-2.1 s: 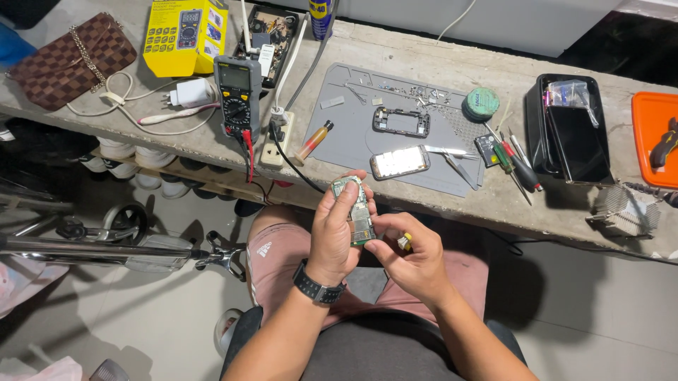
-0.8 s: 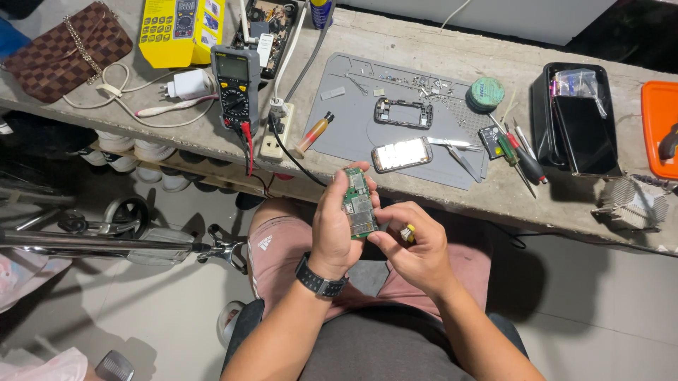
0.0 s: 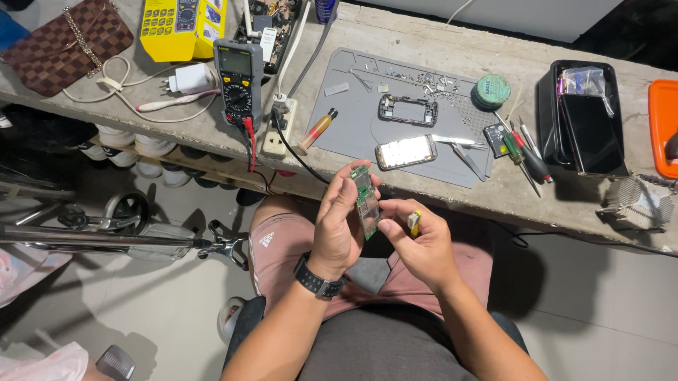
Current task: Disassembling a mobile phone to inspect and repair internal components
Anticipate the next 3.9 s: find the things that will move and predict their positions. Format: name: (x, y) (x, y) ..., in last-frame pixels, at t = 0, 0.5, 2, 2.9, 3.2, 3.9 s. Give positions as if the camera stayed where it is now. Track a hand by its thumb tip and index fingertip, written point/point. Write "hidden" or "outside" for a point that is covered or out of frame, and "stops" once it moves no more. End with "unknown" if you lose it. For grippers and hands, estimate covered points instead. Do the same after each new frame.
green phone circuit board: (366, 202) (369, 198) (384, 162) (384, 165) (384, 167) (389, 188)
yellow toothbrush: (414, 221) (431, 192) (507, 175) stops
left hand: (348, 181)/(365, 163) (347, 179)/(355, 167) (353, 155)/(361, 143) (356, 162)/(360, 144) (356, 163)/(360, 146) (381, 187)/(389, 159)
right hand: (379, 220)/(379, 205) (414, 203)/(419, 176) (409, 169)/(410, 149) (413, 170)/(410, 150) (412, 171)/(411, 152) (452, 179)/(449, 170)

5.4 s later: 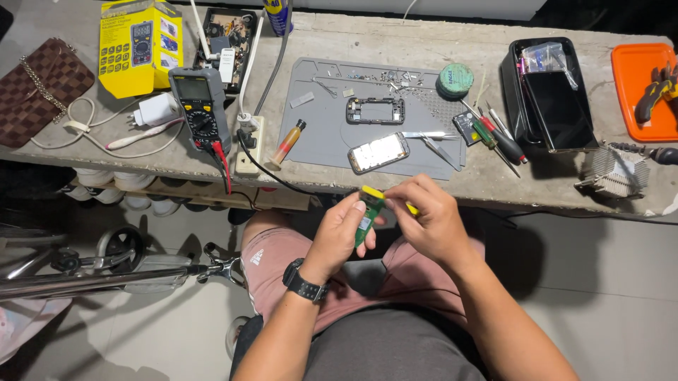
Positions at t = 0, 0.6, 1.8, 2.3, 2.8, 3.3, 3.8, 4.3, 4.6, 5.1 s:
green phone circuit board: (366, 217) (356, 209) (351, 208) (349, 211) (346, 221) (344, 227) (347, 227) (345, 228) (346, 229) (355, 226)
yellow toothbrush: (396, 202) (407, 196) (399, 194) (388, 197) (375, 208) (380, 208) (390, 197) (392, 198) (387, 208) (388, 206)
left hand: (362, 203)/(375, 187) (347, 197)/(360, 181) (341, 197)/(355, 179) (340, 198)/(354, 185) (344, 208)/(361, 199) (344, 215)/(359, 207) (346, 216)/(360, 208) (343, 216)/(359, 204) (344, 214)/(361, 203) (354, 229)/(369, 214)
right hand: (391, 199)/(384, 197) (405, 195)/(398, 191) (394, 192)/(388, 187) (391, 199)/(379, 195) (380, 205)/(373, 210) (388, 209)/(381, 212) (396, 197)/(391, 198) (396, 202)/(390, 199) (390, 211)/(383, 209) (390, 211)/(384, 207)

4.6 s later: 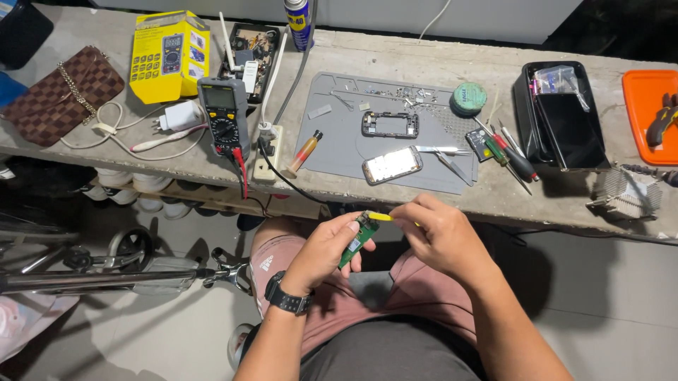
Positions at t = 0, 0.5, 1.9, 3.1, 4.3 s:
green phone circuit board: (357, 239) (367, 236) (364, 249) (353, 239) (353, 226)
yellow toothbrush: (398, 219) (400, 218) (385, 237) (416, 205) (386, 220)
left hand: (356, 224)/(372, 214) (366, 239)/(380, 225) (360, 254)/(380, 243) (353, 237)/(367, 216) (352, 224)/(356, 202)
right hand: (401, 222)/(394, 220) (402, 222)/(396, 218) (387, 240)/(392, 242) (414, 204)/(405, 201) (386, 222)/(377, 222)

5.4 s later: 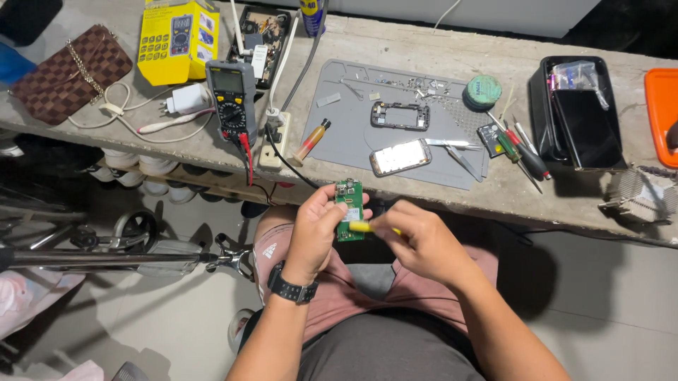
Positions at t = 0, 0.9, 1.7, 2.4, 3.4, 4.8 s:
green phone circuit board: (350, 211) (344, 202) (341, 199) (337, 192) (357, 203) (358, 206)
yellow toothbrush: (381, 229) (386, 219) (368, 234) (365, 223) (472, 181) (472, 181)
left hand: (348, 205)/(352, 186) (338, 196)/(339, 178) (339, 195)/(336, 176) (333, 192)/(333, 172) (340, 198)/(357, 177) (347, 207)/(359, 182)
right hand: (384, 233)/(373, 232) (389, 222)/(379, 217) (370, 234)/(363, 231) (366, 224)/(360, 221) (433, 191)/(428, 181) (356, 242)/(372, 200)

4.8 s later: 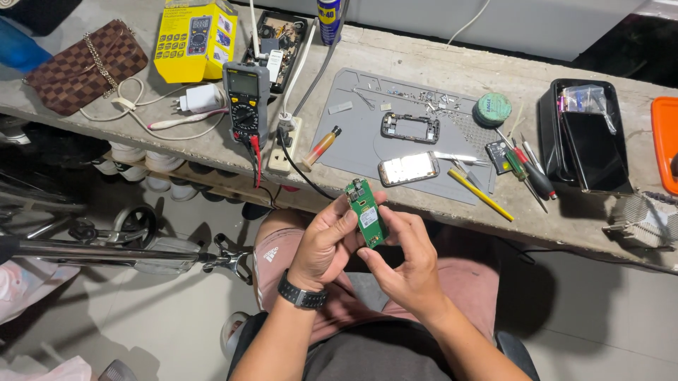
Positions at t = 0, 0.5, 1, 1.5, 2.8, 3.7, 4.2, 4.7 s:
green phone circuit board: (367, 214) (368, 211) (368, 213) (372, 208) (371, 218) (374, 222) (380, 220) (382, 219)
left hand: (356, 214)/(368, 190) (357, 209)/(354, 193) (357, 210)/(355, 194) (364, 212)/(368, 194) (376, 222)/(361, 191) (378, 220)/(362, 192) (379, 231)/(369, 183) (383, 234)/(369, 180)
right hand: (362, 249)/(382, 208) (386, 233)/(377, 218) (381, 242)/(379, 221) (375, 239)/(377, 220) (386, 230)/(383, 234) (385, 232)/(384, 243) (391, 227)/(386, 235) (398, 222)/(390, 217)

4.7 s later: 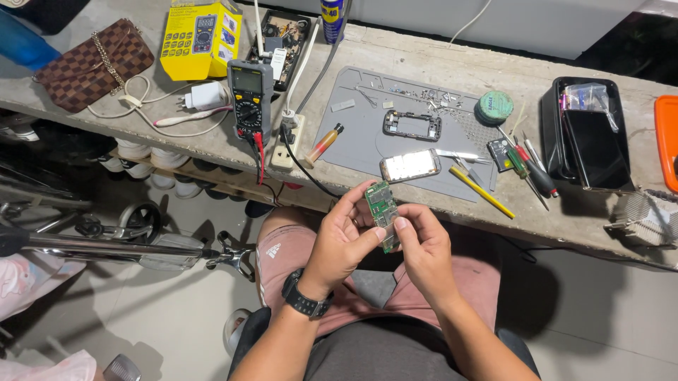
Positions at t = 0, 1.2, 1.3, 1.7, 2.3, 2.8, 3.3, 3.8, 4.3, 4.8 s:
green phone circuit board: (383, 216) (374, 220) (375, 220) (372, 217) (374, 217) (371, 218) (361, 221) (359, 222) (356, 218) (350, 217)
yellow toothbrush: (482, 193) (482, 193) (485, 186) (498, 188) (517, 202) (517, 202) (517, 202) (517, 202) (517, 202) hidden
metal tweezers: (470, 173) (470, 173) (470, 173) (470, 173) (472, 168) (467, 182) (454, 166) (414, 177) (411, 173) (409, 126)
silver phone screen assembly: (410, 165) (410, 165) (410, 165) (410, 165) (410, 165) (410, 165) (410, 165) (406, 170) (406, 166) (404, 120)
left hand: (385, 230)/(371, 177) (381, 218)/(373, 190) (381, 220)/(374, 193) (376, 214)/(377, 191) (379, 215)/(383, 196) (377, 215)/(380, 198) (368, 216)/(367, 194) (366, 217)/(366, 194) (364, 214)/(364, 191) (356, 211)/(357, 199)
right hand: (399, 219)/(392, 214) (486, 182)/(487, 177) (478, 183)/(480, 178) (498, 193)/(501, 190) (464, 173)/(472, 169) (472, 185)/(477, 183) (461, 175)/(452, 161) (411, 184)/(402, 156) (408, 186)/(398, 153) (407, 137)/(401, 106)

